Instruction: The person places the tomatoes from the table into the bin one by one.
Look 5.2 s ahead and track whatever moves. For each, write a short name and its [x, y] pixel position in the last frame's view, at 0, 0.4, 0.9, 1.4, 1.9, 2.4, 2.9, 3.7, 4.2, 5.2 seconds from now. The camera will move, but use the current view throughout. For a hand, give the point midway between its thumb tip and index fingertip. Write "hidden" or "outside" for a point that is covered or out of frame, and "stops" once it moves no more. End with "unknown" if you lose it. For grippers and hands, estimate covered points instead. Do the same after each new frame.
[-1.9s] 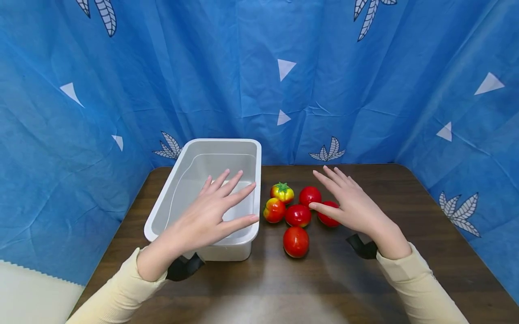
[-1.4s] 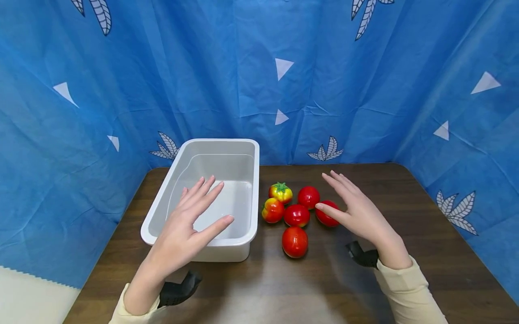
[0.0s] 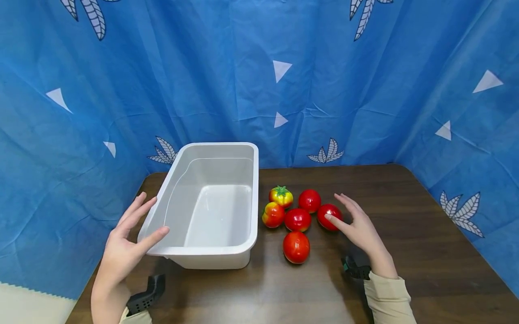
red and yellow tomato with green stem: [328, 217] [328, 217] [328, 217] [328, 217] [330, 214] [330, 207] [325, 203] [309, 195] [287, 197] [249, 203]
left hand: [156, 216] [157, 221] [153, 231] stops
right hand: [333, 208] [331, 211] [332, 215] [331, 216] [331, 214] [332, 207] [327, 203] [313, 195] [290, 197] [252, 207]

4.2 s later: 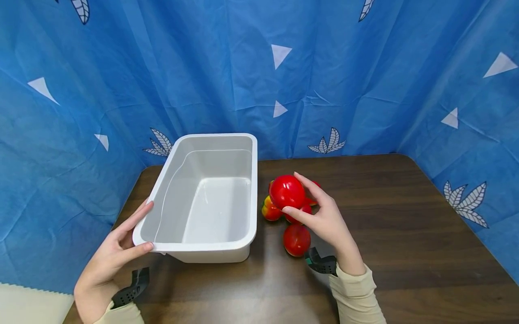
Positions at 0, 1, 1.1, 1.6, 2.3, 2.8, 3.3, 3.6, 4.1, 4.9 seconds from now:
red and yellow tomato with green stem: [287, 193] [247, 202] [244, 204] [205, 231] stops
right hand: [291, 192] [251, 203] [247, 205] [243, 208] [274, 193] [305, 183] [319, 182] [320, 186] [318, 190] [315, 192]

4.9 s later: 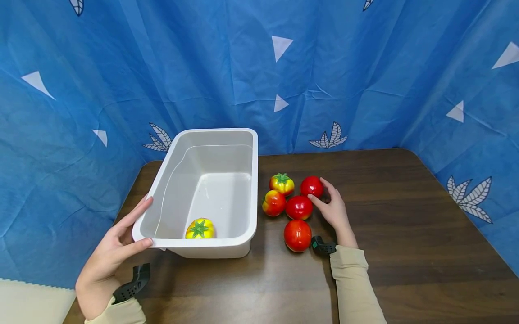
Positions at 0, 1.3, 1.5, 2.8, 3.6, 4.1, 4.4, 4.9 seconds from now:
red and yellow tomato with green stem: [312, 187] [317, 186] [317, 184] [305, 171] [276, 179] [256, 188] [247, 195] [224, 225]
right hand: [317, 188] [322, 186] [322, 184] [312, 174] [282, 184] [263, 192] [255, 198] [252, 202]

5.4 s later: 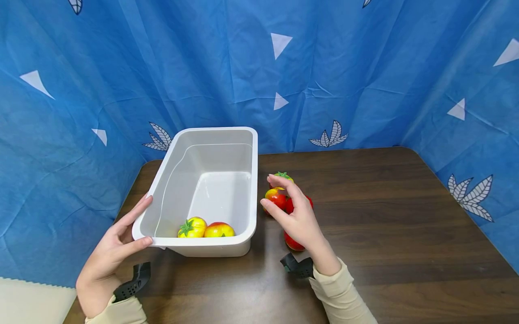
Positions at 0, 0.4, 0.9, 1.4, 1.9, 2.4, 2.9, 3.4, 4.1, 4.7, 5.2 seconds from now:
glossy red oval tomato: [299, 205] [299, 205] [299, 205] [299, 205] [299, 205] [299, 205] [300, 206] [299, 205] [303, 200] [303, 195] [300, 189]
right hand: [266, 191] [289, 182] [308, 178] [308, 183] [306, 192] [304, 199] [302, 204] [303, 204] [305, 199] [306, 193] [304, 188]

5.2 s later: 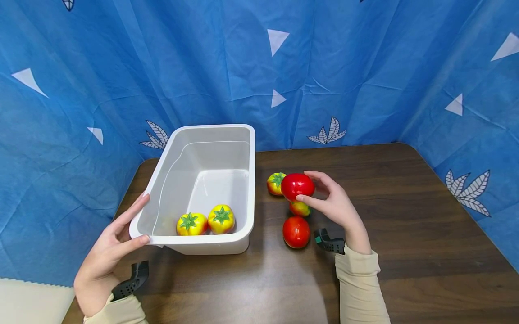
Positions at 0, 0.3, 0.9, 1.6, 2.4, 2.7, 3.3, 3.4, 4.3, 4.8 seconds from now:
glossy red oval tomato: [298, 187] [293, 186] [284, 184] [265, 189] [247, 196] [243, 199] [228, 224] stops
right hand: [302, 186] [299, 184] [290, 184] [272, 190] [254, 198] [249, 201] [247, 203] [248, 203] [280, 186] [297, 183]

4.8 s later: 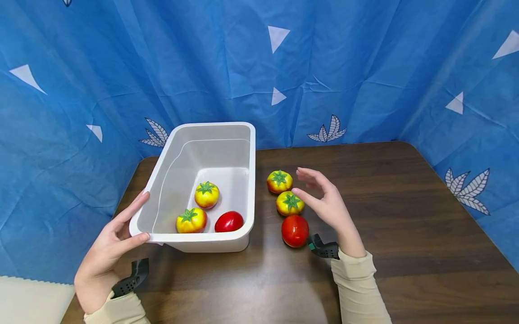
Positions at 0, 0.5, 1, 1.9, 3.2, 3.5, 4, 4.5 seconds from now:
red and yellow tomato with green stem: [290, 203] [290, 203] [290, 203] [291, 202] [297, 192] [298, 187] [297, 183] [291, 182]
right hand: [297, 181] [304, 185] [302, 193] [295, 202] [302, 192] [304, 187] [303, 183] [299, 182]

